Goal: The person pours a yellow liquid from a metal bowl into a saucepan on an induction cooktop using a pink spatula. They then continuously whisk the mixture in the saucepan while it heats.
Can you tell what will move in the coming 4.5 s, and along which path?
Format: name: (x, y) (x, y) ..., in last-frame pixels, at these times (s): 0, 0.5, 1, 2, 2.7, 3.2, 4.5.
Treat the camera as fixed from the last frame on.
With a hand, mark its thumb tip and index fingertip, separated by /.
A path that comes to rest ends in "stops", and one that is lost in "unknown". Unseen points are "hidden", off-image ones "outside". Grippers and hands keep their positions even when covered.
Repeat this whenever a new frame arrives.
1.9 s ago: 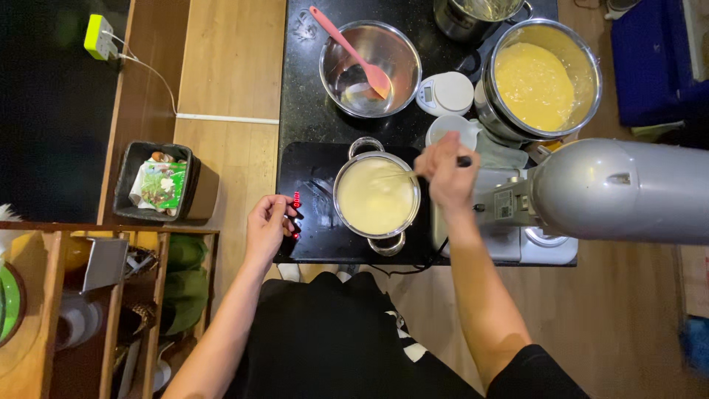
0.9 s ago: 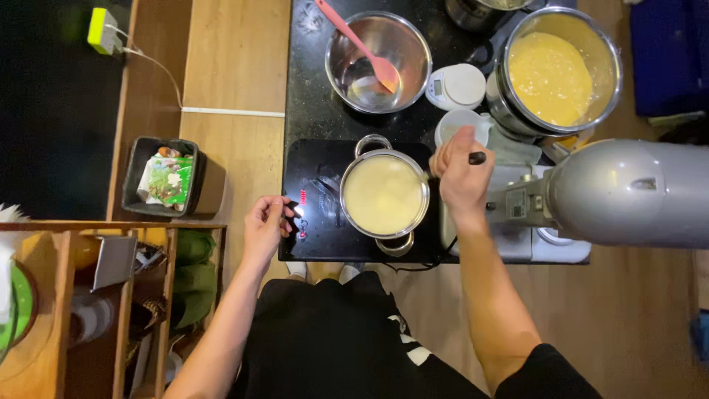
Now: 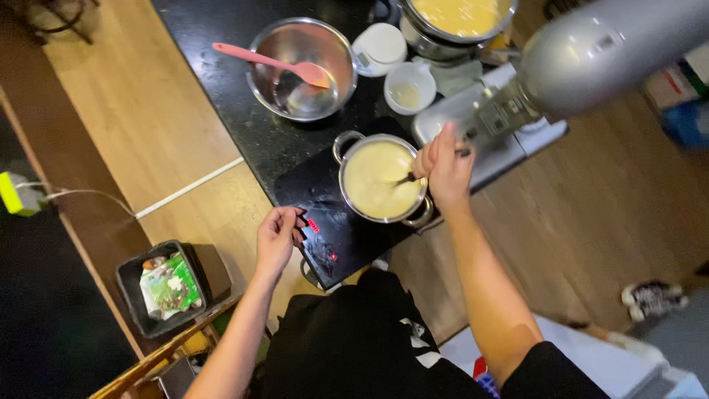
black-handled wire whisk: (419, 173) (423, 184) (404, 195) (389, 197) (398, 210) (389, 207) (386, 217)
left hand: (290, 210)/(299, 212) (295, 207)/(304, 209) (254, 219)/(264, 222) (310, 153)/(316, 152) (338, 149)/(341, 159) (347, 144)/(349, 154) (349, 140)/(350, 150)
right hand: (457, 124)/(439, 169) (454, 139)/(431, 181) (444, 142)/(414, 179) (446, 190)/(404, 206) (418, 212)/(403, 215) (397, 206)/(391, 219) (401, 218)/(392, 224)

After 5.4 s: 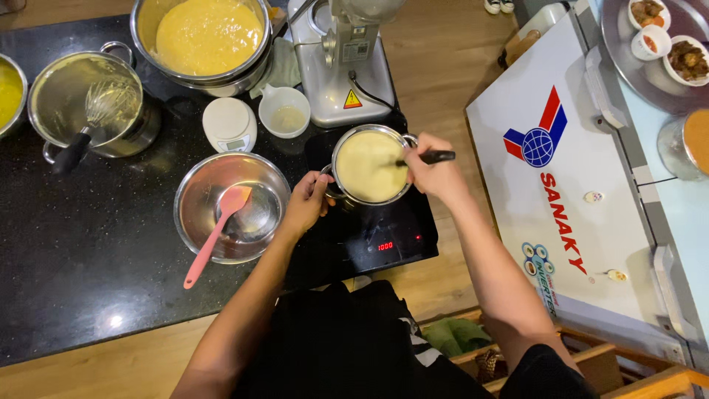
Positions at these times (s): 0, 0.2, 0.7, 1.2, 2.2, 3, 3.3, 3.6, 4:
black-handled wire whisk: (408, 162) (408, 152) (410, 150) (403, 150) (401, 151) (408, 157) (418, 145) stops
right hand: (408, 151)/(417, 161) (416, 138)/(423, 150) (418, 131)/(424, 141) (409, 138)/(415, 146) (400, 143)/(409, 149) (416, 143)/(422, 152) (429, 126)/(438, 141) (418, 133)/(428, 143) (424, 133)/(431, 141)

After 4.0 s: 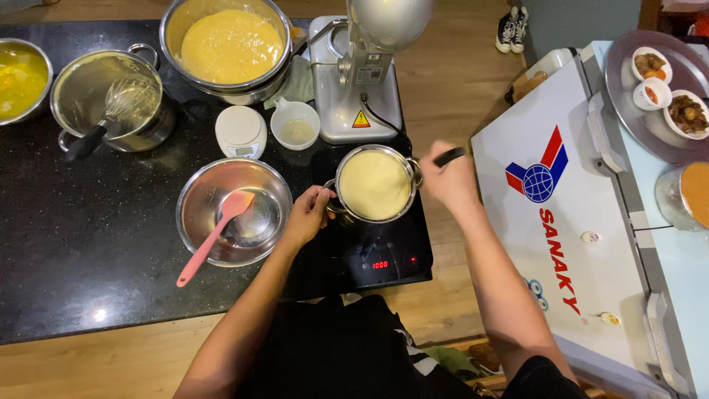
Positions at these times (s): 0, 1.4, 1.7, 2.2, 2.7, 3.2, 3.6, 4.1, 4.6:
black-handled wire whisk: (418, 172) (403, 179) (408, 180) (407, 179) (404, 182) (406, 182) (403, 170) (406, 171) (419, 179)
left hand: (325, 191)/(334, 195) (328, 193)/(335, 198) (327, 193)/(334, 197) (327, 194)/(335, 198) (360, 232)/(357, 240) (393, 258)/(400, 246) (364, 245)/(359, 260) (333, 147)/(336, 148) (326, 171)/(331, 166)
right hand: (428, 159)/(434, 167) (403, 169)/(413, 176) (411, 167)/(420, 176) (411, 166)/(418, 174) (407, 168)/(416, 178) (405, 169)/(416, 178) (410, 148)/(414, 158) (415, 148)/(420, 159) (429, 167)/(432, 180)

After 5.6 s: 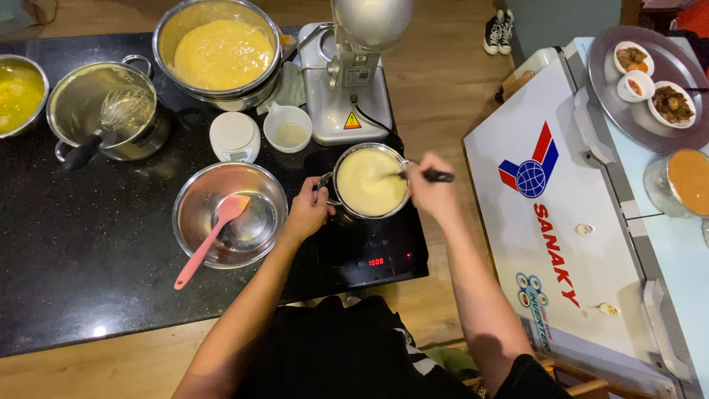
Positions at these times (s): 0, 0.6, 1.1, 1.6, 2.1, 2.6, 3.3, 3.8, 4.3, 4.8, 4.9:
right hand: (416, 165)/(420, 172) (424, 174)/(428, 180) (400, 177)/(407, 181) (406, 172)/(411, 180) (405, 166)/(411, 172) (398, 172)/(404, 172) (398, 157)/(404, 165) (397, 168)/(402, 172) (394, 171)/(400, 175) (396, 163)/(401, 170) (404, 166)/(410, 172)

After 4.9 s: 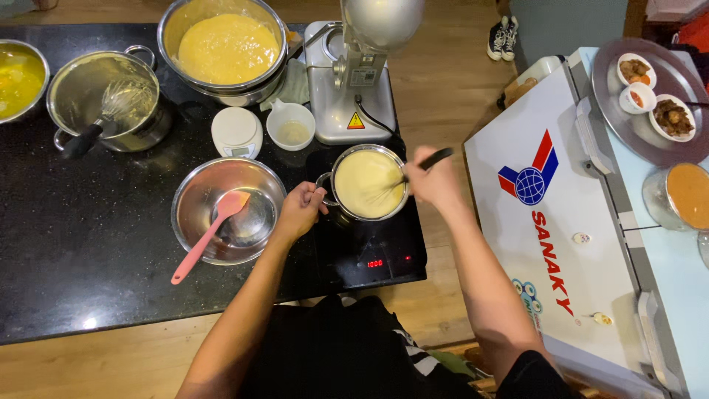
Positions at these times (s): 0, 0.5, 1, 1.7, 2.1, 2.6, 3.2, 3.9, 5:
black-handled wire whisk: (407, 178) (410, 177) (413, 172) (412, 177) (399, 175) (398, 170) (402, 181) (402, 185) (421, 175)
right hand: (409, 167)/(414, 173) (413, 165)/(420, 172) (417, 163)/(423, 171) (413, 169)/(418, 176) (398, 169)/(404, 176) (399, 164)/(406, 172) (402, 173)/(411, 180) (400, 175)/(409, 182) (438, 167)/(441, 174)

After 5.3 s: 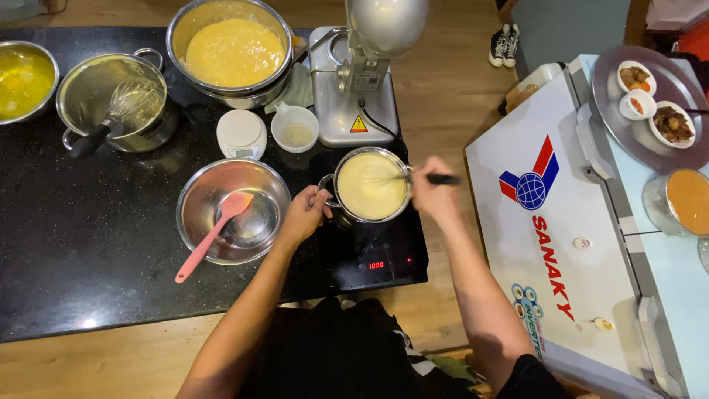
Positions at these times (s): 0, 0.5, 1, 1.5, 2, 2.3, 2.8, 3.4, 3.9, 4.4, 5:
black-handled wire whisk: (411, 177) (408, 175) (407, 174) (408, 173) (407, 177) (390, 187) (409, 191) (394, 185) (409, 180) stops
right hand: (418, 169)/(417, 176) (416, 162)/(418, 171) (413, 162)/(419, 170) (414, 165)/(417, 174) (416, 170)/(418, 177) (397, 180)/(399, 174) (418, 182)/(420, 188) (392, 181)/(403, 164) (404, 168)/(418, 182) (409, 161)/(414, 166) (405, 168)/(416, 175)

